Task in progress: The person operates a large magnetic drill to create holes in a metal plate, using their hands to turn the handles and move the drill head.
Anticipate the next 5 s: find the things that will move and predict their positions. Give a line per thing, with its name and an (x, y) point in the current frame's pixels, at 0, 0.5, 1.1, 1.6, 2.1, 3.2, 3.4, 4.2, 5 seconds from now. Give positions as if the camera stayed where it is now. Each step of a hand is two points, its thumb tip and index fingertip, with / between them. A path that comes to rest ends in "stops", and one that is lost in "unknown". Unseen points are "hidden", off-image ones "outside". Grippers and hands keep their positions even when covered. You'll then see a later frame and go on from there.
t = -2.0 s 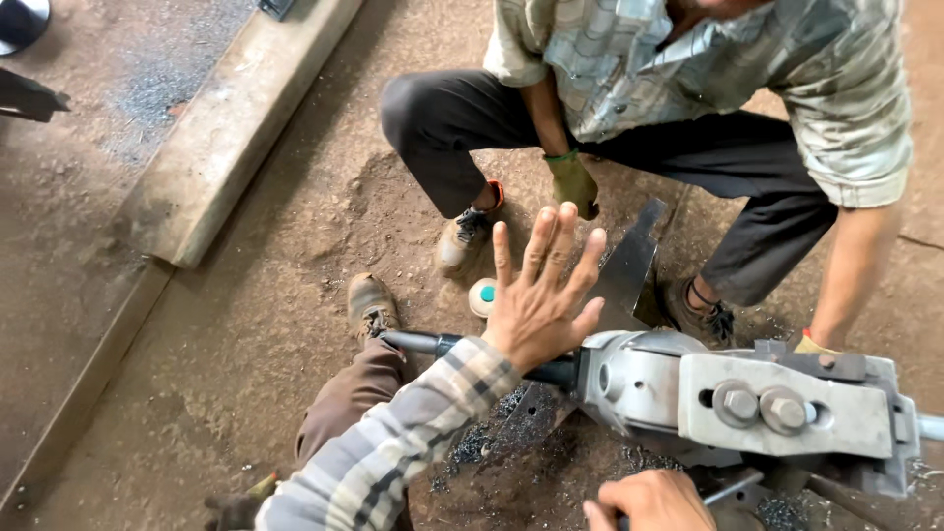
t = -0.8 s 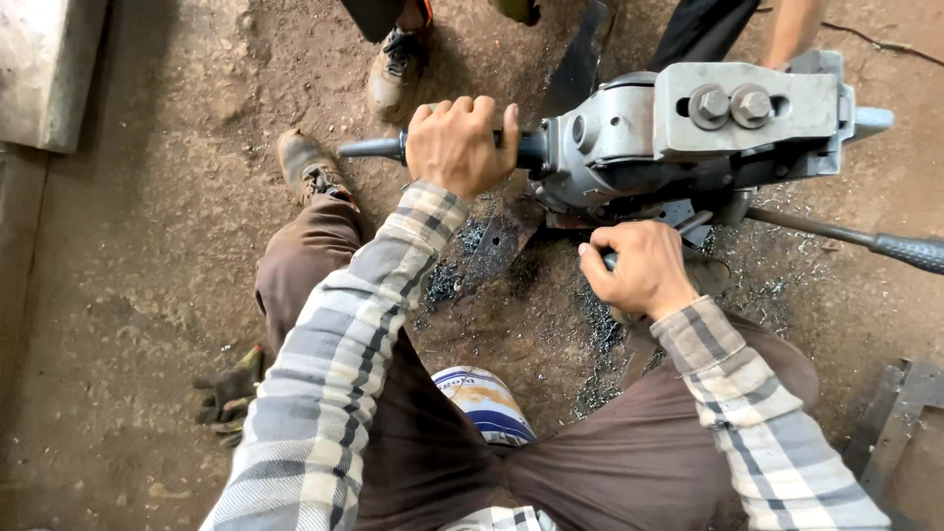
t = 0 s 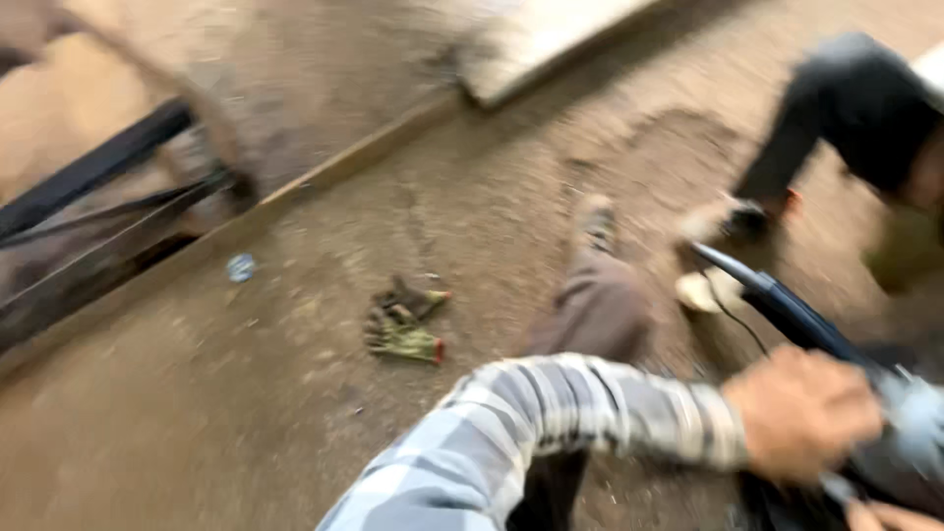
large grey magnetic drill: (900, 435) outside outside outside outside outside outside outside outside
left hand: (809, 422)/(833, 403) outside outside (800, 273)/(787, 268) (781, 246)/(725, 244) (773, 225)/(724, 232) (781, 222)/(733, 230) (767, 224)/(723, 231) (757, 220)/(722, 228)
right hand: (804, 459)/(815, 467) (906, 508)/(905, 519) (807, 388)/(806, 402) (787, 404)/(787, 414) (781, 417)/(791, 437) (786, 408)/(790, 426) (789, 406)/(795, 427) (779, 414)/(785, 435) (787, 412)/(791, 435)

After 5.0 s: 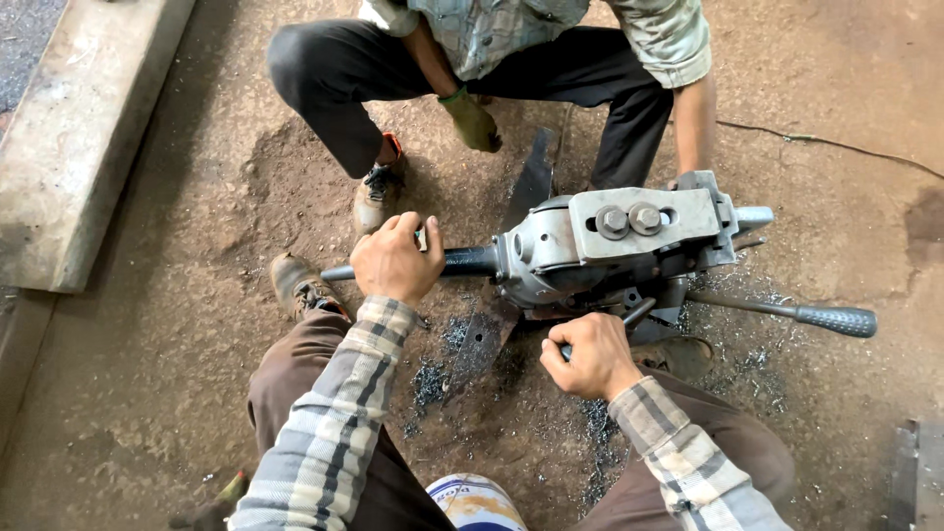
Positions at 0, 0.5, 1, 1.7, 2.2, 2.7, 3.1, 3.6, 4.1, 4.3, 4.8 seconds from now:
right hand: (547, 342)/(562, 355) (547, 341)/(562, 353) (546, 339)/(561, 351) (545, 339)/(561, 352) (544, 340)/(557, 352) (546, 337)/(560, 352) (546, 334)/(558, 340) outside/(904, 296) (883, 312)/(845, 335) (871, 317)/(836, 343) (852, 321)/(825, 348)

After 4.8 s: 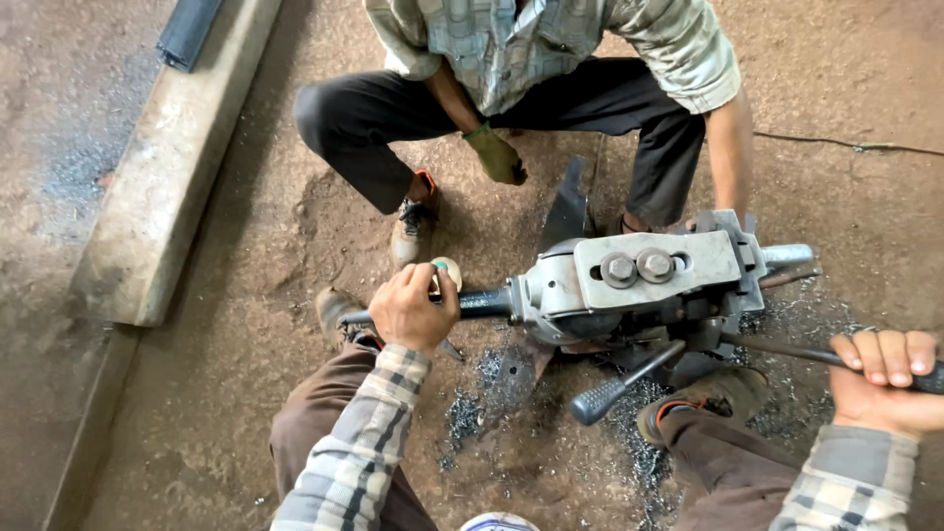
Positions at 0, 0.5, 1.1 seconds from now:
right hand: outside/(914, 395) (934, 346)/(920, 374) (934, 358)/(892, 385)

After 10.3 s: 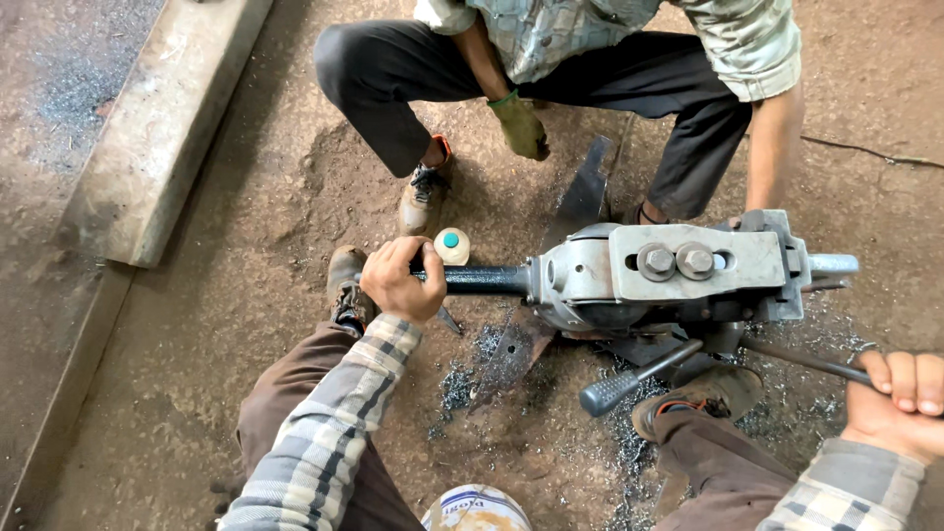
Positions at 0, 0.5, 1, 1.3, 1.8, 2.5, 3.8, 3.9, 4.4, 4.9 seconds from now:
right hand: outside/(929, 417) outside/(930, 425) outside/(927, 422) outside/(930, 422) outside/(928, 417) outside/(930, 403) outside/(926, 389) outside/(927, 391) outside/(930, 407) outside/(928, 414)

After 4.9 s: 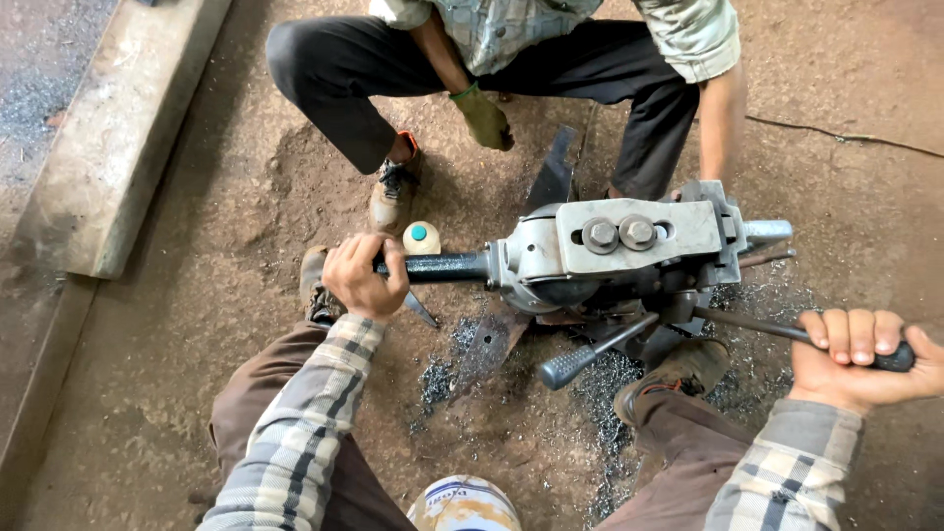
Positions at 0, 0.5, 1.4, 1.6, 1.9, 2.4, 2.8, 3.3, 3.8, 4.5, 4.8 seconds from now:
right hand: (919, 338)/(880, 368) (918, 334)/(875, 361) (908, 333)/(870, 345) (904, 332)/(866, 338) (906, 330)/(872, 335) (903, 330)/(869, 338) (909, 333)/(872, 341) (908, 331)/(870, 341) (909, 332)/(871, 343) (923, 340)/(879, 349) (928, 337)/(883, 344)

